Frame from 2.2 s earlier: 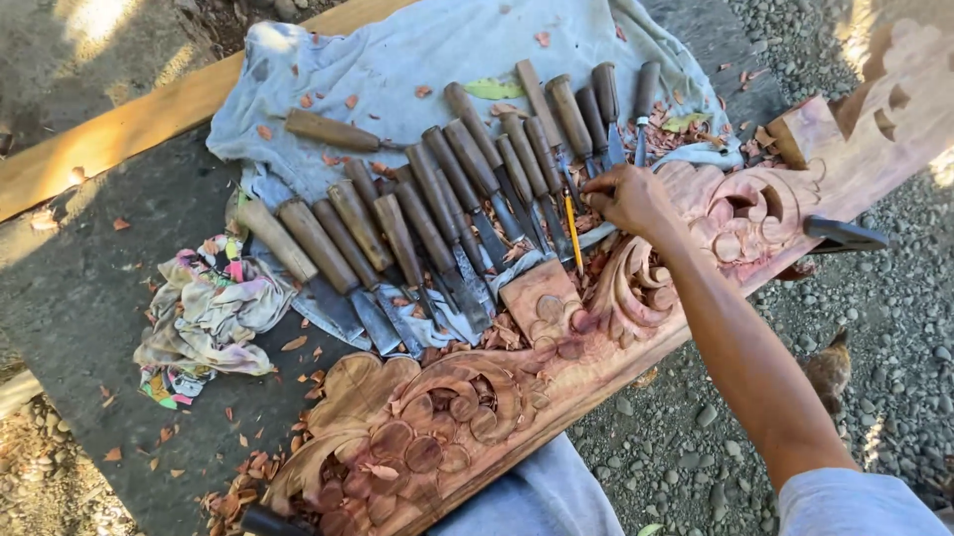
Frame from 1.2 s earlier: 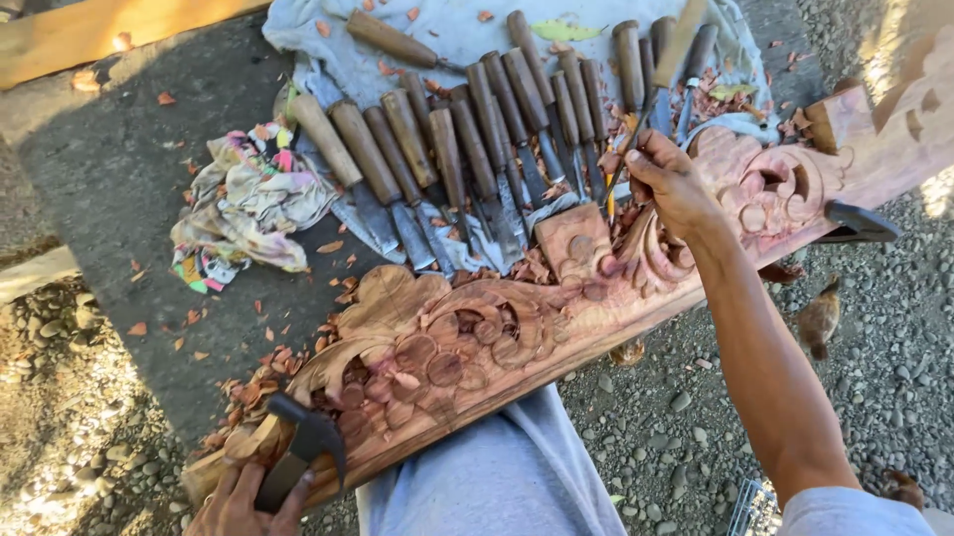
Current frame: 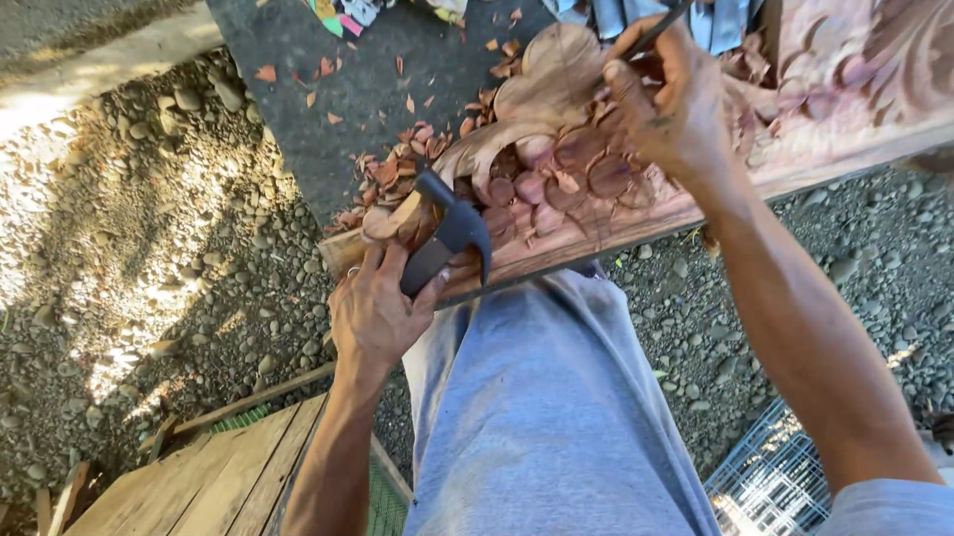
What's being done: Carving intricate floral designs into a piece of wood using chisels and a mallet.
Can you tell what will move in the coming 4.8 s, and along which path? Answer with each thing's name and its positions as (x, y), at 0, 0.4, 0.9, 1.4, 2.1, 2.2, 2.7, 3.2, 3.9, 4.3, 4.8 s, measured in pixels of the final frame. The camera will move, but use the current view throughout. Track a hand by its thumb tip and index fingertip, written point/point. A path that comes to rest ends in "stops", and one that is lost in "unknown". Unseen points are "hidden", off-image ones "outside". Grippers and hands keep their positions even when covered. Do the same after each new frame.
black claw hammer: (428, 262) (373, 253) (432, 280) (603, 269) (634, 287) (634, 287) (574, 261) (677, 292) (669, 290) (680, 292) (277, 216)
narrow chisel with long pale wooden handle: (663, 25) (680, 68) (696, 129) (699, 148) (710, 204) (701, 207) (704, 207) hidden hidden hidden (800, 212)
left hand: (442, 279)/(408, 252) (414, 287)/(380, 237) (462, 301)/(431, 239) (580, 304)/(594, 209) (612, 317)/(651, 216) (619, 325)/(657, 213) (537, 251)/(552, 217) (638, 236)/(673, 186) (631, 243)/(646, 205) (656, 253)/(647, 241) (312, 233)/(271, 200)
right hand: (611, 62)/(626, 65) (589, 115)/(597, 111) (578, 187)/(581, 168) (618, 190)/(627, 157) (591, 223)/(637, 185) (613, 251)/(649, 206) (631, 239)/(671, 210) (611, 178)/(631, 168) (626, 210)/(641, 201) (657, 236)/(667, 230) (718, 238)/(705, 238)

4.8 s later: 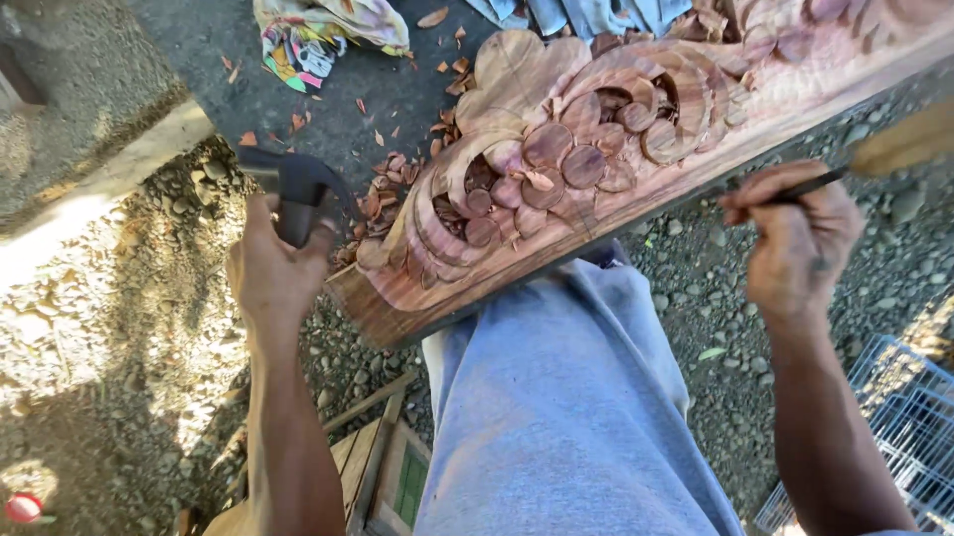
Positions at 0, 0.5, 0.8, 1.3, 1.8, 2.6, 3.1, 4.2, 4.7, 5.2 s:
black claw hammer: (297, 211) (341, 163) stops
narrow chisel with long pale wooden handle: (857, 164) (524, 389) (521, 404) (534, 407) (530, 401) (517, 350) (536, 408) (511, 424) (529, 386) (514, 381)
left hand: (334, 228)/(292, 198) (492, 424)/(502, 384) (524, 474)/(516, 423) (532, 474)/(520, 427) (523, 469)/(518, 426) (509, 439)/(508, 399) (543, 455)/(525, 410) (505, 462)/(499, 418) (529, 428)/(515, 388) (521, 425)/(507, 384)
right hand: (760, 203)/(746, 204) (541, 386)/(577, 357) (528, 424)/(540, 382) (529, 401)/(557, 362) (524, 390)/(555, 357) (524, 339)/(549, 328) (530, 390)/(538, 359) (507, 391)/(537, 376) (505, 360)/(537, 343) (499, 358)/(531, 338)

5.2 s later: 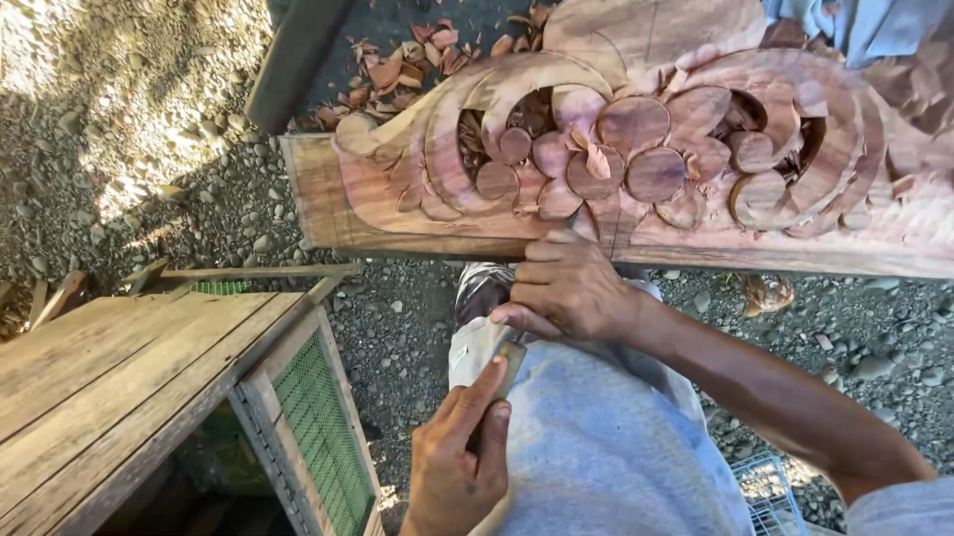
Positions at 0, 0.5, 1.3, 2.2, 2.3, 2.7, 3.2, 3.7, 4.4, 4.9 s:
narrow chisel with long pale wooden handle: (507, 360) (581, 417) (654, 312) outside outside outside hidden outside outside outside
left hand: (503, 407)/(497, 359) (560, 303)/(557, 250) (607, 282)/(585, 211) (589, 265)/(579, 202) (587, 266)/(587, 206) (593, 270)/(584, 203) (570, 275)/(521, 215) (553, 269)/(490, 219) (538, 279)/(490, 229) (506, 258)/(452, 219)
right hand: (494, 327)/(536, 312) (599, 385)/(637, 396) (712, 318)/(711, 316) outside outside outside outside outside outside outside

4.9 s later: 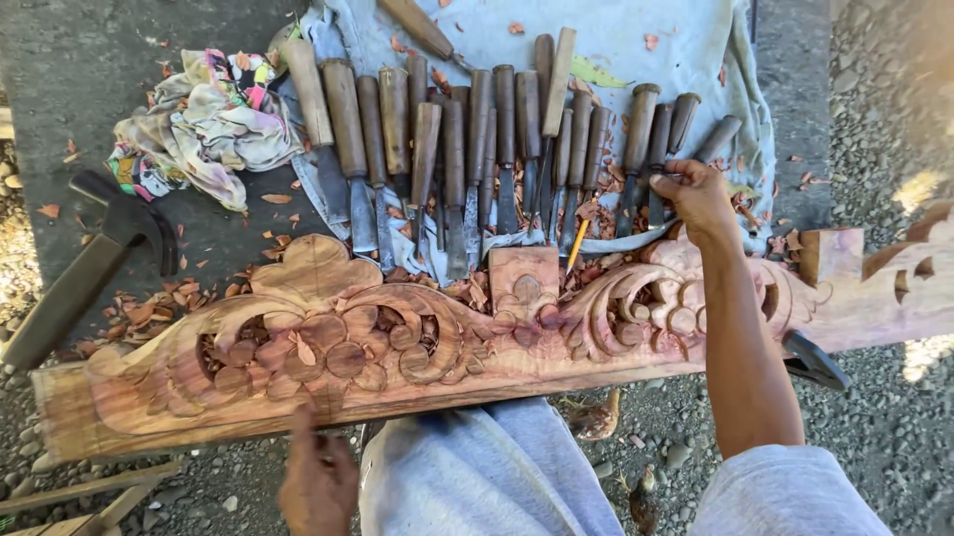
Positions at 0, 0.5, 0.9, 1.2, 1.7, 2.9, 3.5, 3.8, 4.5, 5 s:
wide flat chisel with dark wooden handle: hidden hidden hidden hidden hidden (377, 500) (375, 503) (377, 499) (377, 499) (402, 463)
left hand: (324, 438)/(279, 407) (340, 432)/(305, 403) (350, 440)/(308, 408) (351, 417)/(321, 383) (330, 427)/(307, 396) outside/(401, 524) outside/(402, 520) outside/(400, 518) outside/(406, 522) (453, 510)/(425, 478)
right hand: (653, 179)/(663, 168) (669, 152)/(667, 153) (543, 192)/(550, 177) (501, 198)/(513, 169) (602, 212)/(591, 215) (362, 486)/(383, 473) (361, 486)/(380, 463) (360, 487)/(378, 465) (357, 485)/(377, 464) (370, 467)/(386, 442)

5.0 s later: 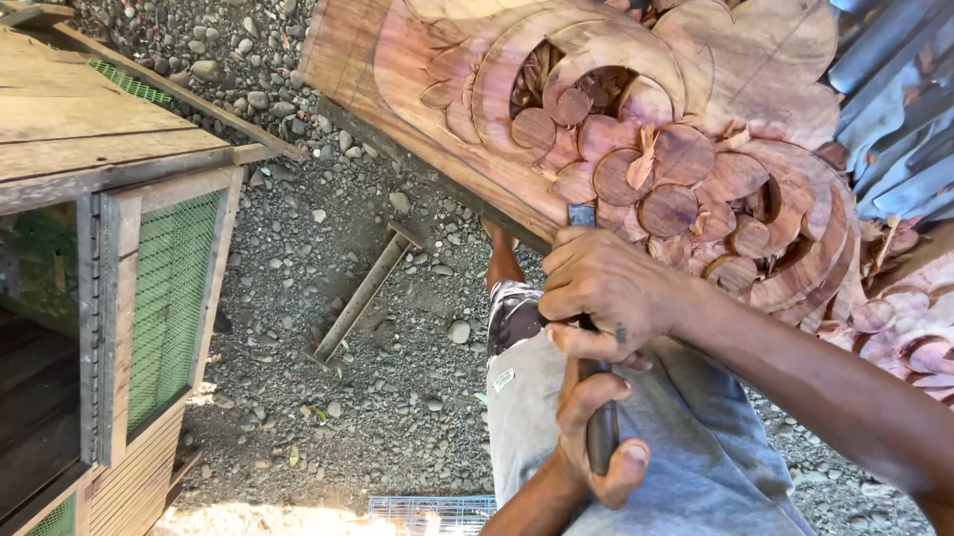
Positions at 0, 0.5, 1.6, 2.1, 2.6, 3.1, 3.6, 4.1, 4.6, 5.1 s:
wide flat chisel with dark wooden handle: (595, 357) (731, 451) (618, 427) (539, 356) (531, 370) (546, 378) (537, 370) (547, 340) (566, 348) (653, 377)
left hand: (634, 446)/(616, 392) (613, 314)/(596, 263) (536, 297)/(521, 228) (558, 482)/(564, 412) (544, 476)/(557, 413) (570, 475)/(571, 415) (517, 516)/(499, 468) (556, 484)/(534, 478) (634, 459)/(603, 480) (685, 476)/(636, 468)
right hand: (557, 340)/(585, 321) (714, 428)/(733, 425) (605, 390)/(637, 390) (510, 357)/(551, 333) (507, 336)/(543, 332) (519, 349)/(558, 339) (507, 323)/(548, 319) (513, 321)/(556, 311) (527, 332)/(565, 314) (634, 343)/(641, 319)

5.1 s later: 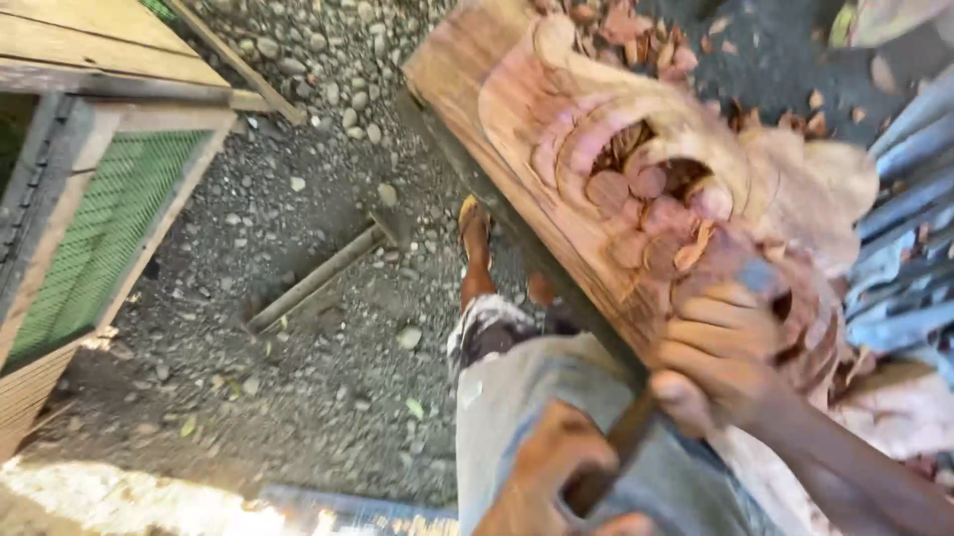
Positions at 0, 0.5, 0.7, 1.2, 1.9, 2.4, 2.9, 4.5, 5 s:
wide flat chisel with dark wooden handle: (648, 409) (559, 401) (558, 399) (561, 388) (563, 383) (608, 402) (700, 460) outside outside
left hand: (653, 511)/(608, 493) (584, 513)/(594, 437) (582, 501)/(590, 435) (580, 481)/(594, 421) (578, 490)/(595, 428) outside/(661, 496) outside/(683, 521) outside outside
right hand: (644, 373)/(650, 352) (554, 368)/(587, 355) (550, 363)/(586, 355) (552, 353)/(580, 349) (556, 353)/(595, 350) (574, 363)/(618, 359) (726, 471)/(705, 425) outside (781, 297)/(798, 231)

